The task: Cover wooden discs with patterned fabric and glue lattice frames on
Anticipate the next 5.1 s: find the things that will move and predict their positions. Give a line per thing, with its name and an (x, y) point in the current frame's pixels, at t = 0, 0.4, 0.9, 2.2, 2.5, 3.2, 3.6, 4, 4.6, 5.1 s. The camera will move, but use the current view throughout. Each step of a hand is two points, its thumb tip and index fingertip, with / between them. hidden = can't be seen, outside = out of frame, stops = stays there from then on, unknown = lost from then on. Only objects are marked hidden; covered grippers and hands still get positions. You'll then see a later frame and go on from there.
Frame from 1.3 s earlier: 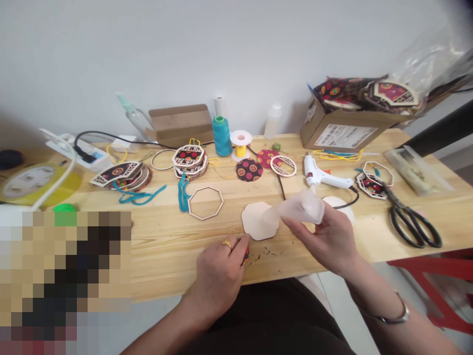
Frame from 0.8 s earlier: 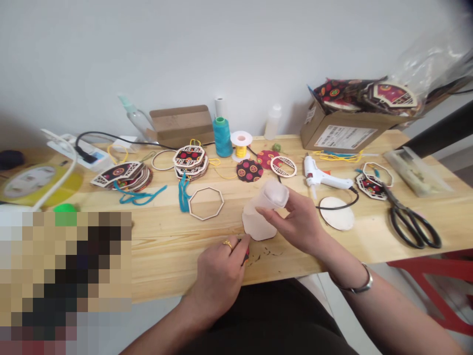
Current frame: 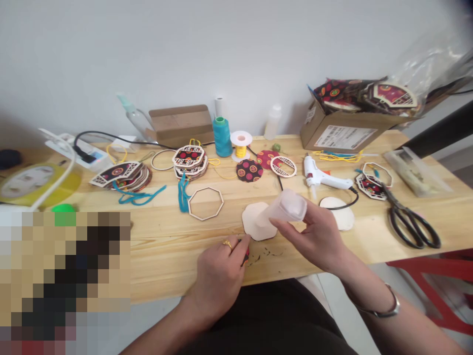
translucent glue squeeze bottle: (285, 208) (294, 206) (294, 205) (292, 123) (267, 121) (262, 126) stops
black fabric piece with red and yellow circles: (246, 255) (246, 256) (245, 254) (249, 221) (248, 218) (249, 217) (258, 227) (257, 227) (265, 207) (262, 218)
left hand: (236, 250)/(249, 237) (234, 252)/(248, 237) (232, 251)/(248, 236) (256, 212)/(255, 205) (251, 211)/(253, 206) (250, 210)/(254, 202) (254, 215)/(257, 206) (254, 216)/(257, 208) (251, 208)/(249, 215) (250, 221)/(246, 231)
right hand: (275, 218)/(284, 218) (284, 215)/(292, 216) (284, 214)/(290, 214) (276, 134)/(278, 125) (258, 131)/(262, 132) (266, 155)/(263, 152) (272, 207)/(275, 213) (275, 207)/(270, 212) (278, 190)/(282, 195) (275, 202)/(274, 205)

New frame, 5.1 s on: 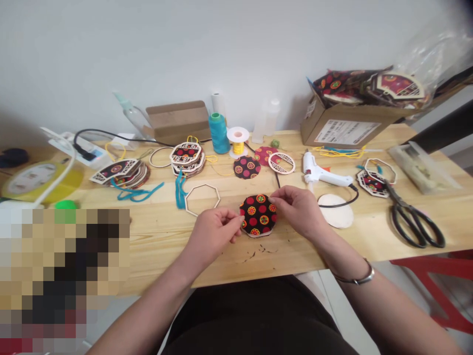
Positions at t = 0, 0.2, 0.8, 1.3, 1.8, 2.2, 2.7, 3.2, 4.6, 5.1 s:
left hand: (246, 218)/(241, 228) (245, 220)/(240, 231) (243, 220)/(242, 230) (241, 220)/(237, 222) (251, 225)/(261, 214) (257, 227)/(261, 217) (255, 226)/(258, 216) (254, 225)/(256, 215) (251, 223)/(253, 203) (252, 223)/(253, 203)
right hand: (271, 199)/(270, 202) (272, 201)/(270, 204) (272, 203)/(269, 206) (272, 204)/(268, 207) (276, 199)/(274, 194) (276, 221)/(264, 213) (270, 220)/(257, 211) (268, 219)/(258, 211) (272, 218)/(256, 207) (273, 225)/(266, 203)

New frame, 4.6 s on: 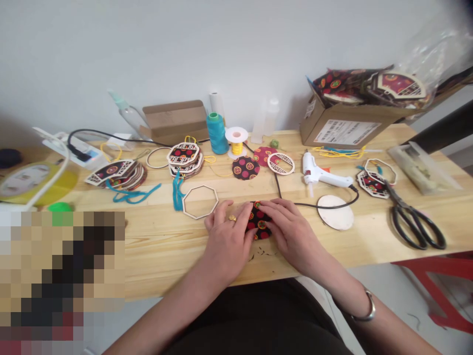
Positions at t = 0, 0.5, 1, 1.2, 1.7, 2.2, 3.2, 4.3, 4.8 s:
left hand: (250, 225)/(252, 205) (251, 225)/(251, 205) (251, 226)/(252, 205) (233, 217)/(242, 198) (225, 230)/(239, 212) (225, 228)/(235, 204) (225, 229)/(235, 206) (238, 226)/(245, 214) (251, 226)/(256, 212)
right hand: (271, 221)/(255, 209) (271, 227)/(265, 205) (272, 246)/(269, 215) (271, 247)/(266, 215) (252, 264)/(248, 224) (247, 260)/(245, 220) (247, 260)/(245, 220) (274, 245)/(273, 207) (274, 272)/(264, 231)

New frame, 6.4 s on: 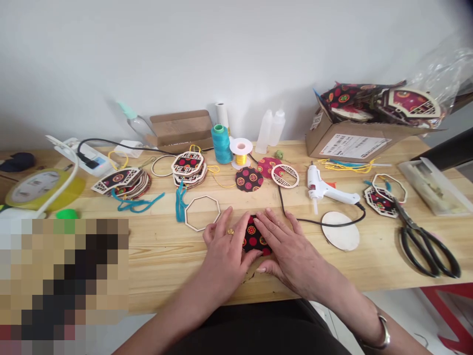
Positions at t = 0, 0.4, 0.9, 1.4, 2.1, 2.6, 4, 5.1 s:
left hand: (253, 245)/(250, 217) (241, 232)/(239, 205) (240, 239)/(244, 217) (230, 238)/(233, 212) (229, 238)/(233, 212) (228, 242)/(244, 227) (230, 248)/(248, 241) (249, 243)/(250, 230)
right hand: (254, 268)/(254, 222) (275, 248)/(279, 203) (266, 274)/(266, 225) (255, 283)/(251, 230) (245, 278)/(244, 229) (251, 279)/(249, 229) (267, 280)/(264, 235) (270, 284)/(269, 238)

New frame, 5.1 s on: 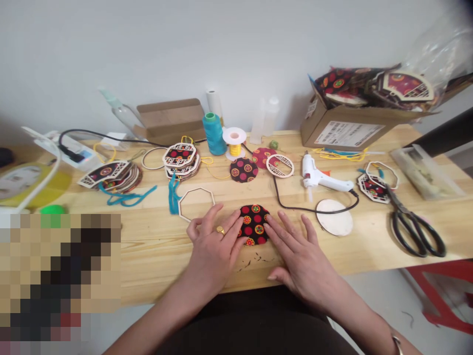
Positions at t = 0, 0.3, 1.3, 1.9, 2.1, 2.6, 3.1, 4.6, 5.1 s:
left hand: (244, 232)/(245, 220) (242, 233)/(246, 219) (249, 233)/(251, 213) (243, 235)/(245, 219) (239, 236)/(244, 218) (242, 242)/(247, 231) (247, 230)/(251, 212) (243, 233)/(246, 225) (237, 232)/(241, 221)
right hand: (265, 271)/(264, 227) (267, 270)/(264, 225) (254, 256)/(253, 214) (262, 260)/(260, 219) (268, 261)/(268, 215) (267, 285)/(263, 234) (251, 263)/(252, 215) (258, 270)/(259, 221) (263, 269)/(267, 217)

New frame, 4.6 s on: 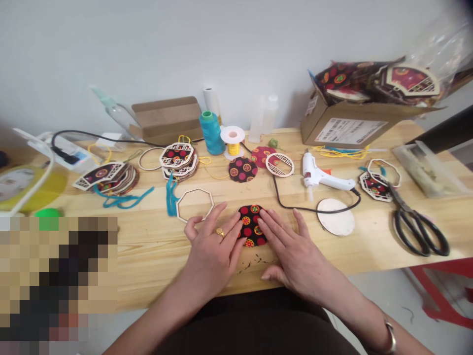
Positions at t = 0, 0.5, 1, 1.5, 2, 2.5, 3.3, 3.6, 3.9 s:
round wooden lattice frame: (279, 165) (279, 165) (279, 165) (279, 165) (279, 165) (277, 163) (252, 217) (249, 220) (248, 220)
left hand: (243, 235)/(246, 226) (236, 234)/(240, 223) (242, 241)/(235, 211) (236, 232)/(232, 207) (231, 229)/(230, 207) (222, 226)/(226, 208) (236, 235)/(229, 211) (237, 234)/(236, 214) (240, 234)/(237, 210)
right hand: (259, 272)/(259, 223) (263, 271)/(267, 218) (264, 269)/(271, 218) (259, 256)/(263, 212) (300, 202)/(297, 206) (287, 173)/(283, 174) (267, 218)/(263, 207) (264, 227)/(257, 205) (263, 231)/(254, 207)

